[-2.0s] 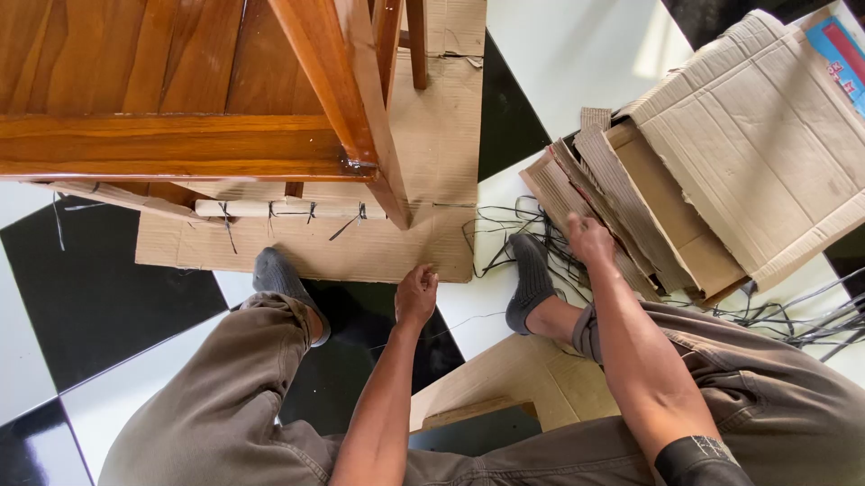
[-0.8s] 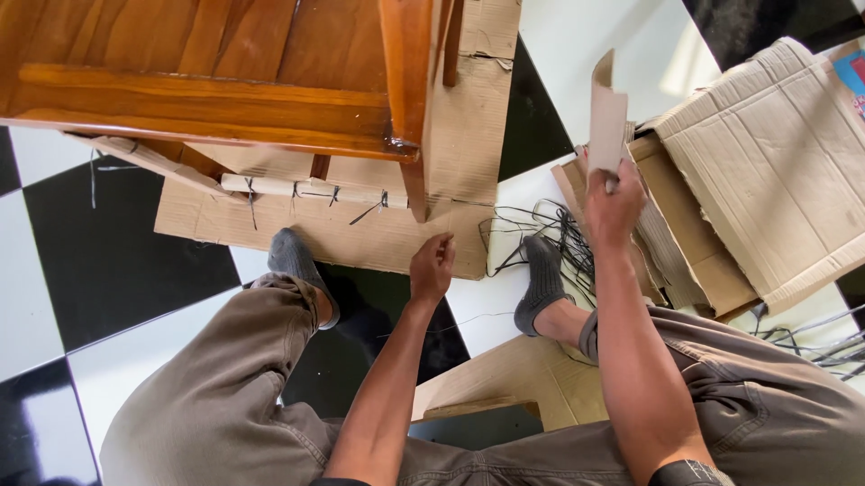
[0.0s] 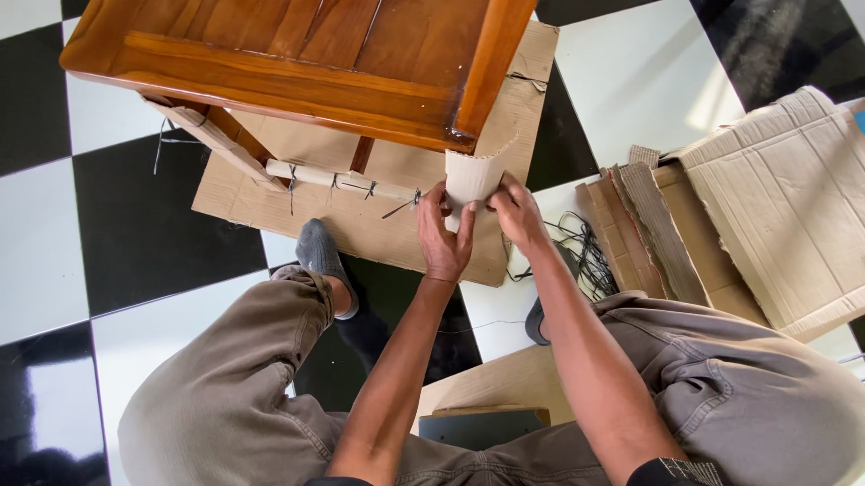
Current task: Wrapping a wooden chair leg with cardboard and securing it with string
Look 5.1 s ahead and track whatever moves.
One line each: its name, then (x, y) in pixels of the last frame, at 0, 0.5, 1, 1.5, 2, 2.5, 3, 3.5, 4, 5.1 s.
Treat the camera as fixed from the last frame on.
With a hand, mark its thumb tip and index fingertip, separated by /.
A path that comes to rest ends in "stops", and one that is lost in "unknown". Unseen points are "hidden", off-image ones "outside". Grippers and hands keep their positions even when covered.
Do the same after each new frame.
cardboard wrapping strip: (473, 175) (462, 172) (462, 169) (463, 167) (462, 165) (432, 186) (422, 185) (433, 184) (430, 185) (435, 190)
left hand: (475, 202)/(446, 182) (462, 188)/(443, 171) (477, 199)/(443, 164) (477, 193)/(447, 157) (477, 182)/(449, 151) (445, 191)/(426, 169) (452, 188)/(433, 181) (464, 185)/(445, 177) (460, 190)/(441, 174) (471, 192)/(447, 178)
right hand: (485, 199)/(482, 203) (469, 183)/(488, 149) (450, 181)/(483, 148) (449, 180)/(478, 150) (445, 176)/(472, 151) (420, 200)/(447, 165) (471, 181)/(470, 167) (581, 199)/(571, 200) (541, 276)/(539, 269) (561, 179)/(566, 175)

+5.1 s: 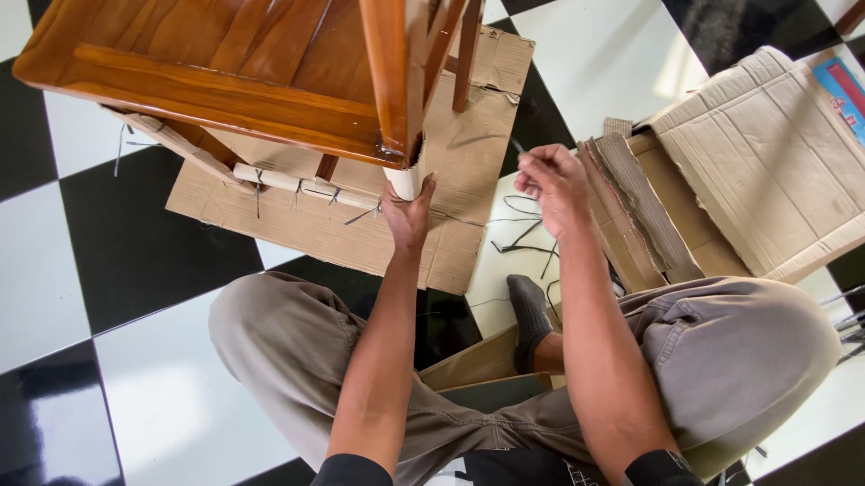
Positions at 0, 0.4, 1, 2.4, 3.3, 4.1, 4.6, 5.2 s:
cardboard wrapping strip: (404, 180) (407, 181) (405, 186) (391, 193) (382, 178) stops
black string piece: (497, 139) (445, 215) (420, 160) hidden (390, 185) (397, 185) (393, 186) (389, 192)
left hand: (439, 178)/(415, 166) (437, 179)/(414, 171) (432, 183)/(406, 166) (341, 163)/(346, 155) (395, 189)/(388, 192) (399, 197)/(395, 192) (404, 196)/(400, 193) (397, 211)/(396, 206)
right hand: (523, 157)/(529, 153) (458, 218)/(459, 215) (424, 164)/(420, 167) (366, 196)/(397, 185) (401, 154)/(386, 162) (413, 190)/(406, 183) (406, 218)/(400, 220) (392, 191)/(389, 186)

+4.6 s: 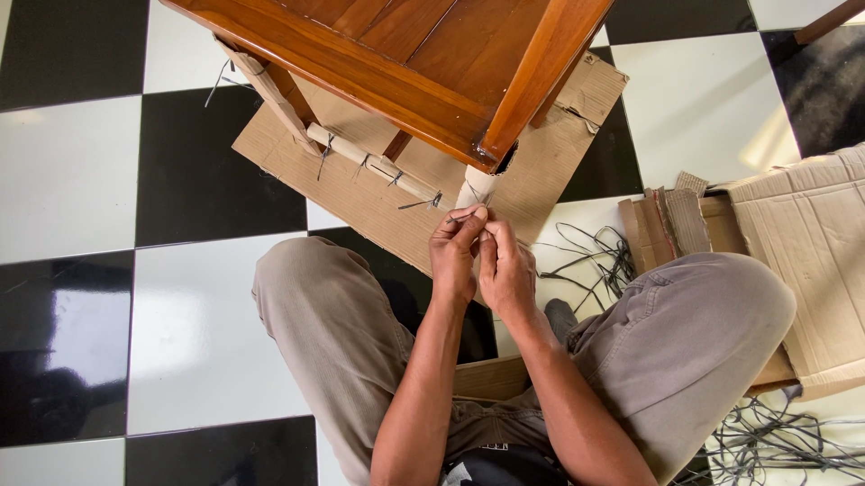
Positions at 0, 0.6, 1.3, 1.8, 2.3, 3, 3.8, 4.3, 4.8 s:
left hand: (484, 210)/(480, 206) (474, 223)/(476, 218) (476, 218)/(462, 198) (474, 205)/(476, 205) (475, 202)/(475, 203) (472, 195)/(477, 195) (481, 215)/(479, 202) (467, 197)/(467, 198) (448, 192)/(449, 193)
right hand: (485, 233)/(478, 233) (478, 204)/(475, 197) (475, 199)/(472, 203) (488, 206)/(479, 197) (488, 206)/(481, 199) (487, 202)/(487, 201) (487, 209)/(486, 204) (508, 198)/(504, 192) (501, 199)/(496, 193)

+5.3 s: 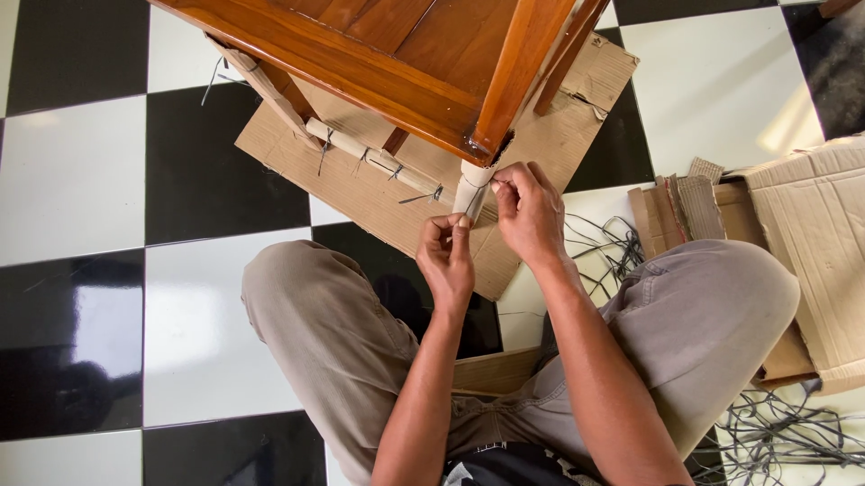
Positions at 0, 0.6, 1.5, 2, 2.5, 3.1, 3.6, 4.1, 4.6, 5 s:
left hand: (462, 221)/(463, 220) (451, 191)/(455, 193) (474, 211)/(473, 214) (472, 198)/(481, 191) stops
right hand: (501, 189)/(495, 183) (501, 190)/(494, 186) (484, 201)/(475, 193) (485, 197)/(482, 195) (491, 194)/(489, 194) (491, 192)/(488, 193) (486, 200)/(485, 195) stops

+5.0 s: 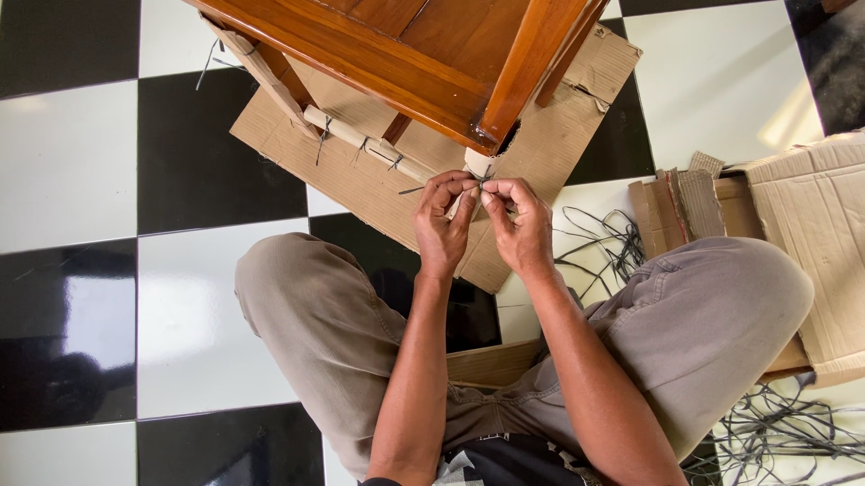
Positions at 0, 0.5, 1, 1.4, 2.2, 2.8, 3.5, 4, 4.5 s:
left hand: (476, 191)/(476, 186) (476, 193)/(478, 183) (476, 192)/(477, 185) (479, 193)/(481, 184) (465, 186)/(468, 182) (458, 178)/(461, 175) (480, 226)/(478, 228) (528, 274)/(528, 277) (565, 320)/(566, 324)
right hand: (486, 194)/(485, 189) (487, 195)/(485, 190) (487, 196)/(486, 191) (490, 196)/(487, 192) (500, 191)/(503, 184) (500, 204)/(505, 201) (490, 247)/(485, 246) (536, 280)/(534, 287) (587, 327)/(588, 327)

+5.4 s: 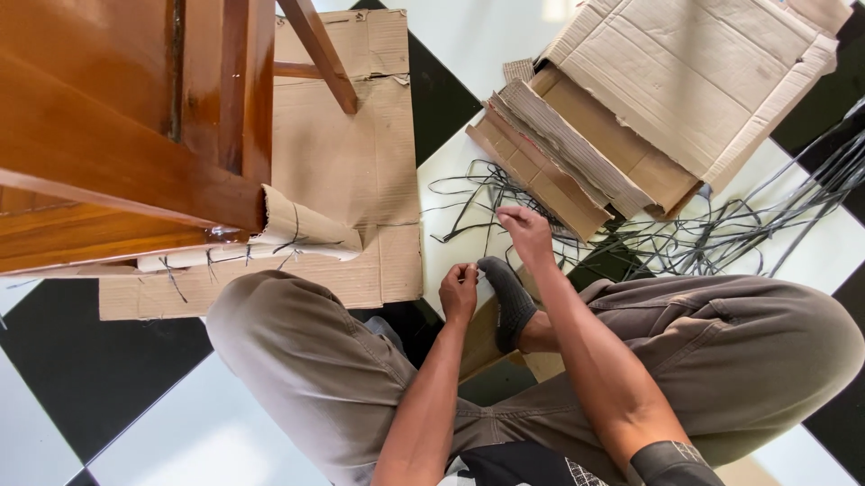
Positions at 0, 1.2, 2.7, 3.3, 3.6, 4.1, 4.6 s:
black string piece: (489, 235) (433, 248) (277, 207) (304, 243) (309, 250) stops
left hand: (471, 267)/(475, 269) (411, 237)/(412, 238) (243, 245)/(239, 237) (254, 273)/(263, 274) (283, 273)/(289, 270) (305, 262)/(303, 258) (311, 257)/(310, 257)
right hand: (501, 216)/(498, 209) (459, 262)/(455, 239) (271, 205)/(267, 209) (293, 208)/(300, 213) (318, 232)/(324, 233) (318, 259)/(323, 261) (316, 265)/(318, 266)

